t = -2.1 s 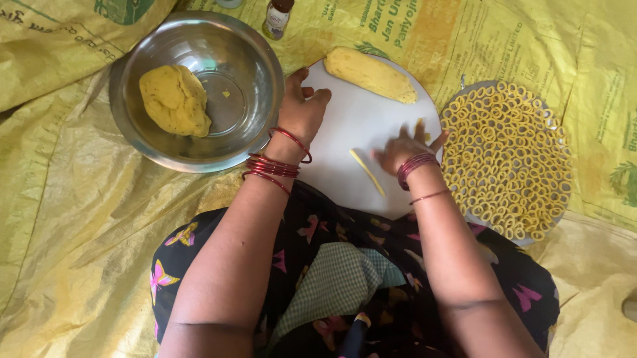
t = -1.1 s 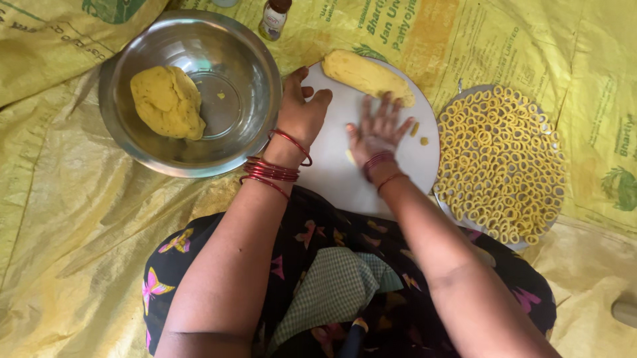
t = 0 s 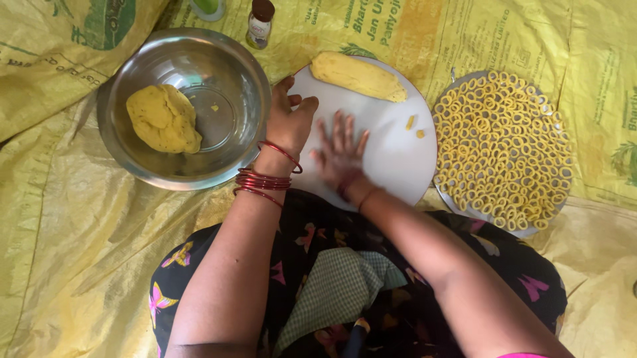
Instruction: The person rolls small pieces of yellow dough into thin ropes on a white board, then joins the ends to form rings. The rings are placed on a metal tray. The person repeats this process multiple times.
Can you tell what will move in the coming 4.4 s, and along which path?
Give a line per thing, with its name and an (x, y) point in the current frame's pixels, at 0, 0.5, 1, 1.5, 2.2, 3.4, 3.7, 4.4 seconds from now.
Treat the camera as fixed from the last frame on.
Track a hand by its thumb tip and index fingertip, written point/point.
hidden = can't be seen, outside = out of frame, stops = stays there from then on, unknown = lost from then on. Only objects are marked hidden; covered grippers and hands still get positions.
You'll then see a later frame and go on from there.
thin yellow dough rope: hidden (346, 170) (354, 148) (344, 172) (341, 178) (361, 145) (349, 178) (368, 151)
left hand: (313, 98)/(290, 77) (314, 98)/(290, 77) (315, 100)/(291, 79) (317, 102)/(293, 81) (318, 106)/(295, 84) (320, 113)/(296, 90) (319, 112)/(295, 89) (334, 106)/(307, 84)
right hand: (311, 151)/(320, 120) (308, 156)/(318, 125) (336, 109)/(349, 78) (304, 169)/(322, 136) (336, 194)/(344, 158) (356, 122)/(369, 89) (339, 190)/(336, 154) (343, 122)/(351, 86)

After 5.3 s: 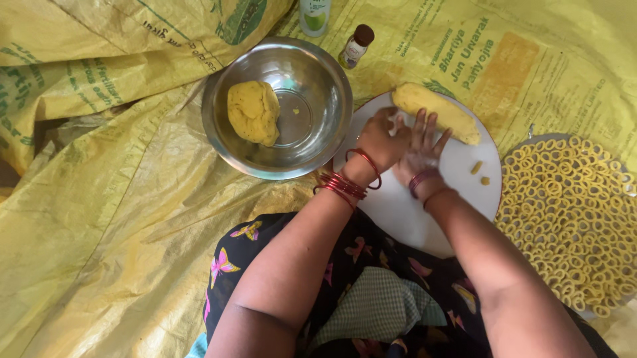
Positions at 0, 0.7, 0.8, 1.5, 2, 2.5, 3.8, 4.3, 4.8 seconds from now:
thin yellow dough rope: hidden hidden hidden (408, 190) (412, 180) (414, 179) (411, 180) (414, 158) (415, 179)
left hand: (406, 121)/(393, 107) (397, 161)/(388, 149) (397, 173)/(388, 142) (385, 157)/(376, 137) (382, 158)/(375, 139) (380, 153)/(372, 138) (379, 158)/(369, 142) (383, 161)/(372, 143) (384, 160)/(375, 144)
right hand: (390, 150)/(401, 117) (361, 182)/(368, 149) (374, 161)/(381, 127) (426, 134)/(448, 110) (370, 176)/(382, 142) (369, 185)/(378, 150) (378, 208)/(393, 178) (398, 164)/(420, 139) (396, 217)/(414, 189)

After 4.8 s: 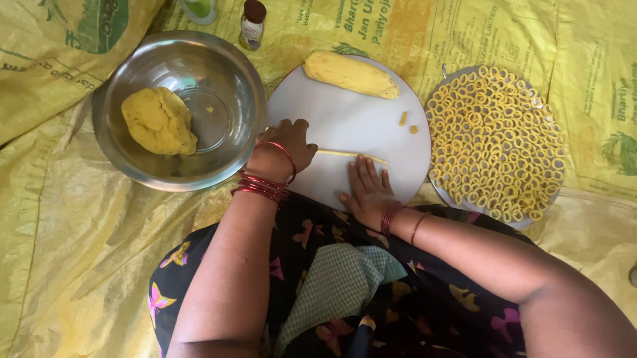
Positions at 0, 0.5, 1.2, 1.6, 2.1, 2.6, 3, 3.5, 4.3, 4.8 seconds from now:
thin yellow dough rope: (350, 154) (347, 127) (345, 131) (356, 143) (364, 140) (365, 151) (346, 157) (354, 166) stops
left hand: (313, 146)/(300, 130) (315, 148)/(301, 133) (315, 149)/(301, 132) (321, 152)/(311, 129) (318, 159)/(306, 136) (317, 164)/(305, 143) (348, 190)/(338, 161) (340, 217)/(331, 200) (328, 216)/(325, 212) (341, 206)/(335, 203)
right hand: (343, 197)/(354, 163) (338, 140)/(355, 111) (348, 149)/(368, 125) (351, 175)/(370, 147) (361, 161)/(384, 138) (351, 186)/(370, 160) (341, 179)/(359, 153) (368, 179)/(389, 154) outside unknown

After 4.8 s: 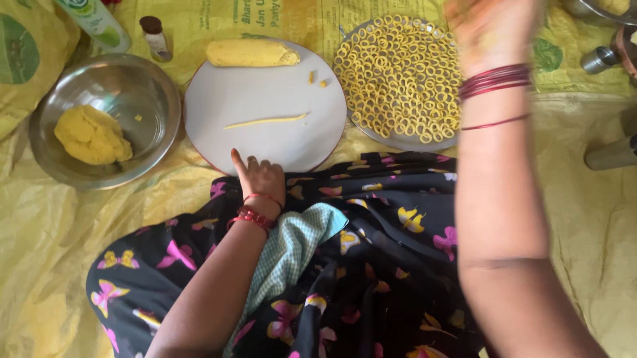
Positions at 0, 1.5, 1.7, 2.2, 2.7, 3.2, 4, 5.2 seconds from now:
thin yellow dough rope: (266, 120) (269, 132) (268, 117) (269, 138) (268, 131) (268, 125) (273, 130) (272, 129)
left hand: (274, 175)/(272, 175) (293, 195)/(287, 181) (291, 186)/(286, 179) (284, 177)/(280, 174) (277, 173)/(272, 168) (272, 167)/(265, 163) (264, 160)/(255, 156) (259, 157)/(251, 147)

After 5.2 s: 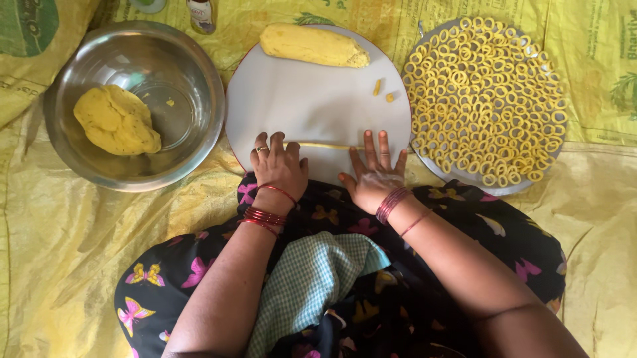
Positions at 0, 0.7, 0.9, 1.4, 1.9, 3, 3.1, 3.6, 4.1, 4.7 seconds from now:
thin yellow dough rope: (332, 146) (328, 143) (326, 134) (326, 141) (323, 152) (330, 141) (330, 134) (331, 145) (339, 141) (338, 126)
left hand: (303, 163)/(295, 150) (303, 163)/(294, 150) (301, 164)/(292, 151) (299, 165)/(286, 132) (283, 165)/(272, 154) (295, 169)/(292, 164) (294, 169)/(291, 162) (283, 158)/(278, 150) (274, 152)/(269, 149) (277, 151)/(269, 148)
right hand: (342, 174)/(356, 145) (338, 169)/(348, 139) (336, 156)/(348, 123) (328, 165)/(341, 133) (327, 187)/(339, 155) (335, 171)/(356, 137) (336, 158)/(356, 123) (321, 179)/(332, 145) (328, 173)/(336, 138) (316, 146)/(326, 112)

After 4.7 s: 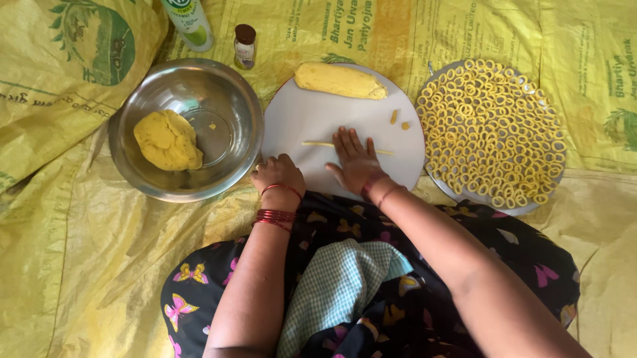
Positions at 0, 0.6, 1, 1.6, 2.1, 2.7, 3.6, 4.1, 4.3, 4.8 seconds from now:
thin yellow dough rope: (347, 147) (349, 147) (348, 161) (349, 150) (347, 159) (346, 148) (347, 144) (348, 157) (349, 142) (350, 163)
right hand: (327, 166)/(336, 135) (325, 163)/(333, 132) (323, 193)/(329, 160) (311, 171)/(318, 139) (353, 180)/(363, 149) (321, 172)/(331, 142) (330, 166)/(344, 136) (335, 192)/(345, 159) (337, 160)/(349, 130) (339, 204)/(343, 171)

